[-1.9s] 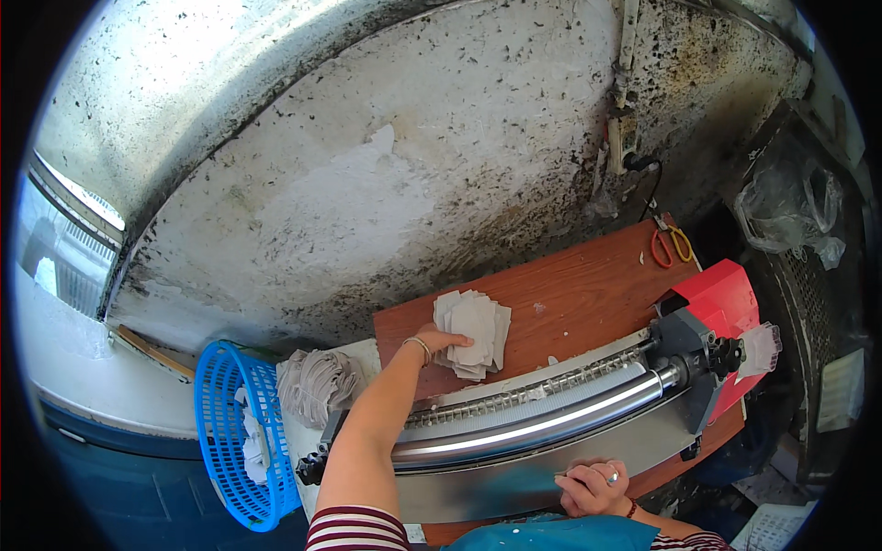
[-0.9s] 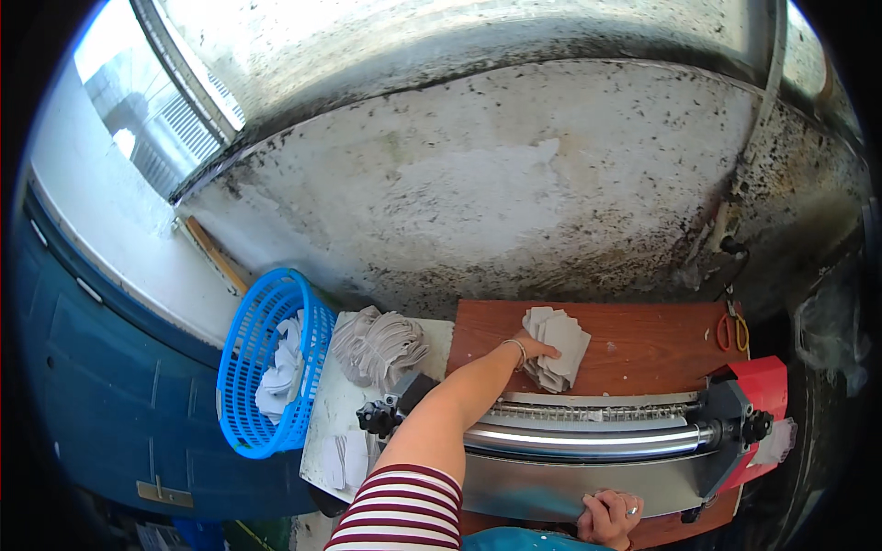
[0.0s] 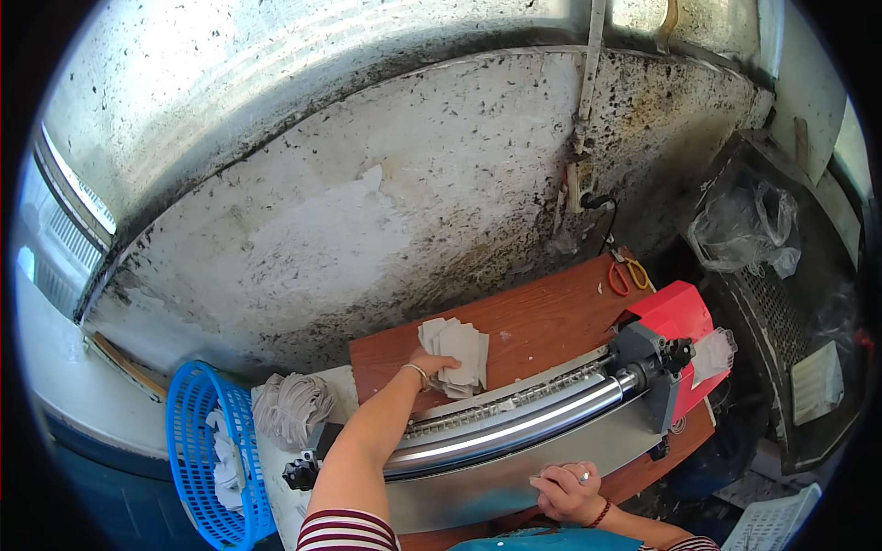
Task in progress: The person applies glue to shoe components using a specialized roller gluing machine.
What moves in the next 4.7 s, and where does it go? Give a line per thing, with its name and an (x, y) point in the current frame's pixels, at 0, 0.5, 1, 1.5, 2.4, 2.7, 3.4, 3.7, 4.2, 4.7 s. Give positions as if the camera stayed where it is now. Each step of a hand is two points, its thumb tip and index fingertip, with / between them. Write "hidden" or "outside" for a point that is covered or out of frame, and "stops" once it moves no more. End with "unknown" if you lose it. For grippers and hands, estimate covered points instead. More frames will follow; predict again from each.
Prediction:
fanned stack of grey shoe pieces: (456, 355) (454, 339) (492, 435) (524, 514) outside outside outside outside outside outside
thin bunch of grey shoe pieces: hidden hidden hidden hidden (585, 546) (551, 544) hidden hidden hidden hidden
left hand: (458, 363)/(446, 352) (449, 343)/(447, 334) (456, 468)/(470, 413) (498, 538)/(496, 487) outside/(439, 537) outside/(417, 547) outside/(454, 548) outside outside/(502, 541) outside/(486, 548)
right hand: (547, 490)/(538, 482) (544, 483)/(534, 477) (542, 467)/(542, 403) (570, 516)/(579, 478) (602, 525)/(597, 525) (545, 536)/(555, 534) outside/(497, 545) outside/(507, 550) outside/(548, 550) (649, 430)/(652, 421)

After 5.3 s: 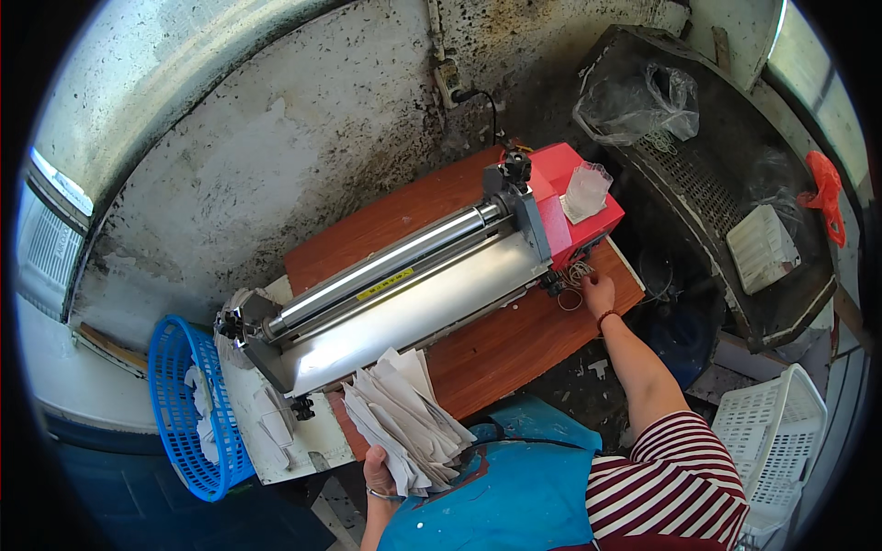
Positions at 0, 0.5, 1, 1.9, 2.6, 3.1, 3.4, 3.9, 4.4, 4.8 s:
fanned stack of grey shoe pieces: (407, 419) (411, 414) (410, 422) (448, 402) (407, 398) (409, 382) (398, 395) (391, 410) (327, 446) (188, 414)
rubber band: (586, 275) (584, 288) hidden hidden (420, 345) (361, 429) (370, 440) (376, 435) (311, 451) hidden
left hand: (380, 450)/(387, 415) (381, 447)/(385, 401) (384, 453)/(388, 410) (411, 442)/(431, 398) (407, 438)/(390, 396) (414, 421)/(376, 379) (400, 413)/(387, 391) (383, 439)/(381, 409) (297, 468)/(302, 448) (173, 452)/(178, 435)
right hand: (584, 279)/(586, 279) (595, 280)/(594, 283) (571, 305)/(573, 303) (446, 384)/(434, 376) (447, 325)/(413, 347) (402, 477)/(369, 431) (412, 470)/(407, 450) (407, 429)/(393, 429) (425, 417)/(420, 415) (404, 435)/(398, 431)

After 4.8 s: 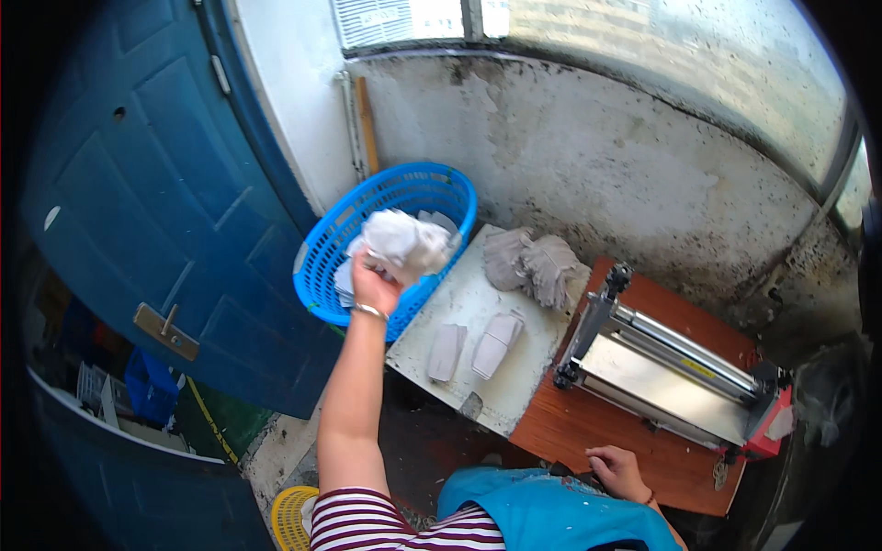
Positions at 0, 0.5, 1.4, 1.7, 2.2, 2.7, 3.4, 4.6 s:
fanned stack of grey shoe pieces: (405, 244) (402, 262) (402, 262) (402, 262) (402, 262) (402, 262) (402, 262) hidden
neat stack of grey shoe pieces: (496, 344) (496, 344) (504, 332) (503, 331) (497, 386) (505, 408) (520, 428) (643, 466)
rubber band: hidden (498, 342) (502, 341) (499, 343) (493, 391) (501, 406) (528, 424) (716, 479)
left hand: (373, 252)/(389, 247) (465, 365)/(445, 330) (504, 355)/(485, 330) (507, 355)/(488, 334) (480, 398)/(491, 384) (499, 408)/(503, 396) (507, 434)/(529, 427) (639, 466)/(635, 462)
right hand: (594, 459)/(591, 453) (590, 472)/(586, 468) (580, 467)/(575, 464) (574, 468)/(569, 465) (526, 419)/(525, 407) (516, 422)/(519, 411) (558, 430)/(556, 432) (715, 482)/(720, 479)

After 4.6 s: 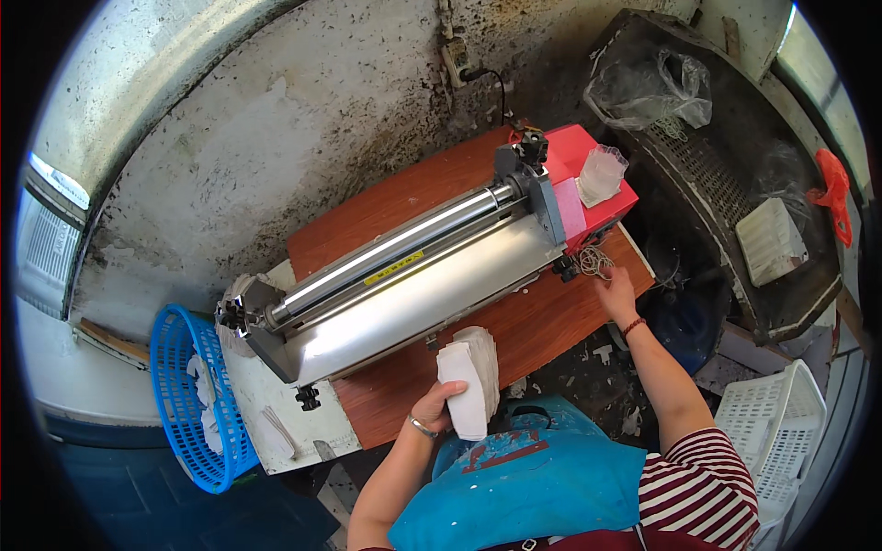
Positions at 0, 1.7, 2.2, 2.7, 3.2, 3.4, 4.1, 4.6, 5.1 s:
neat stack of grey shoe pieces: (469, 380) (506, 343) (502, 360) (377, 337) stops
single grey shoe piece: hidden hidden hidden hidden (358, 322) (418, 314) (410, 227) (357, 231) (352, 223)
single grey shoe piece: hidden hidden hidden hidden hidden hidden hidden (378, 325) (426, 283)
left hand: (463, 386)/(474, 367) (477, 357)/(486, 340) (490, 368)/(491, 350) (360, 356)/(347, 329) (342, 349)/(334, 325) (360, 292)/(355, 269) (397, 223)/(397, 221) (349, 241)/(352, 230) (397, 246)/(397, 247)
right hand: (600, 281)/(603, 271) (519, 368)/(527, 352) (514, 375)/(524, 353) (396, 342)/(388, 311) (408, 321)/(405, 316) (447, 300)/(448, 299) (436, 304)/(440, 292) (414, 330)/(412, 321) (454, 278)/(457, 292)

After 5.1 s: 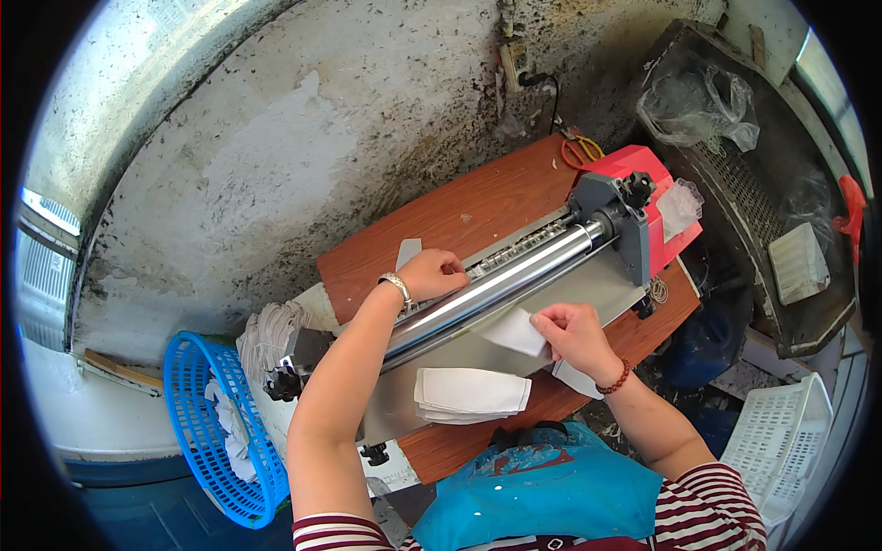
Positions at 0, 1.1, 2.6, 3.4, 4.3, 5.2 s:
single grey shoe piece: (514, 331) (520, 352) (399, 245) (400, 249) hidden hidden
single grey shoe piece: hidden hidden hidden (518, 337) (398, 248) (402, 238)
single grey shoe piece: hidden hidden hidden hidden (483, 375) (431, 227)
left hand: (464, 280)/(459, 278) (481, 347)/(481, 336) (396, 289)/(399, 280) (471, 273)/(469, 270) (391, 271)/(391, 263) (408, 236)/(409, 225)
right hand: (540, 322)/(540, 334) (540, 325)/(526, 323) (500, 399)/(502, 377) (545, 330)/(542, 326) (518, 377)/(520, 372) (501, 390)/(502, 381)

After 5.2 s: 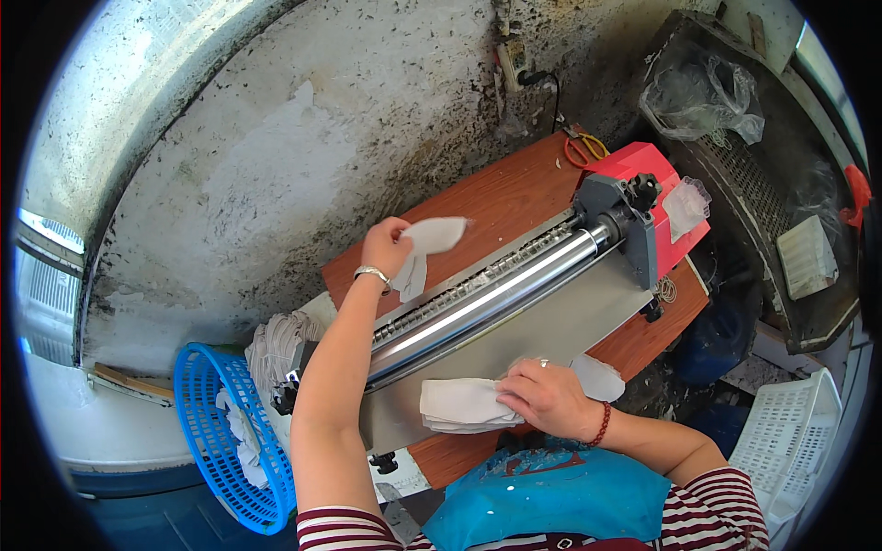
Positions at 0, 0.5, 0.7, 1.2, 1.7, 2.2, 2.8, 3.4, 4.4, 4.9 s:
single grey shoe piece: (434, 234) (388, 253) stops
single grey shoe piece: (473, 397) (522, 355) (522, 342) (451, 252) (412, 249) stops
single grey shoe piece: hidden hidden hidden hidden hidden (475, 386) (506, 364) (502, 358) (519, 355) (508, 346)
left hand: (412, 245)/(412, 232) (410, 275)/(410, 264) (465, 275)/(462, 275) (427, 248)/(424, 242) (404, 283)/(408, 266) (417, 258)/(421, 247) (457, 269)/(461, 259) (456, 275)/(462, 265) (460, 282)/(467, 269) (473, 277)/(472, 274)
right hand: (507, 399)/(509, 390) (551, 354)/(553, 353) (551, 337)/(552, 340) (523, 380)/(522, 364) (499, 405)/(496, 377) (523, 388)/(512, 377) (550, 377)/(542, 366) (546, 371)/(544, 364) (568, 364)/(558, 354) (554, 355)/(542, 343)

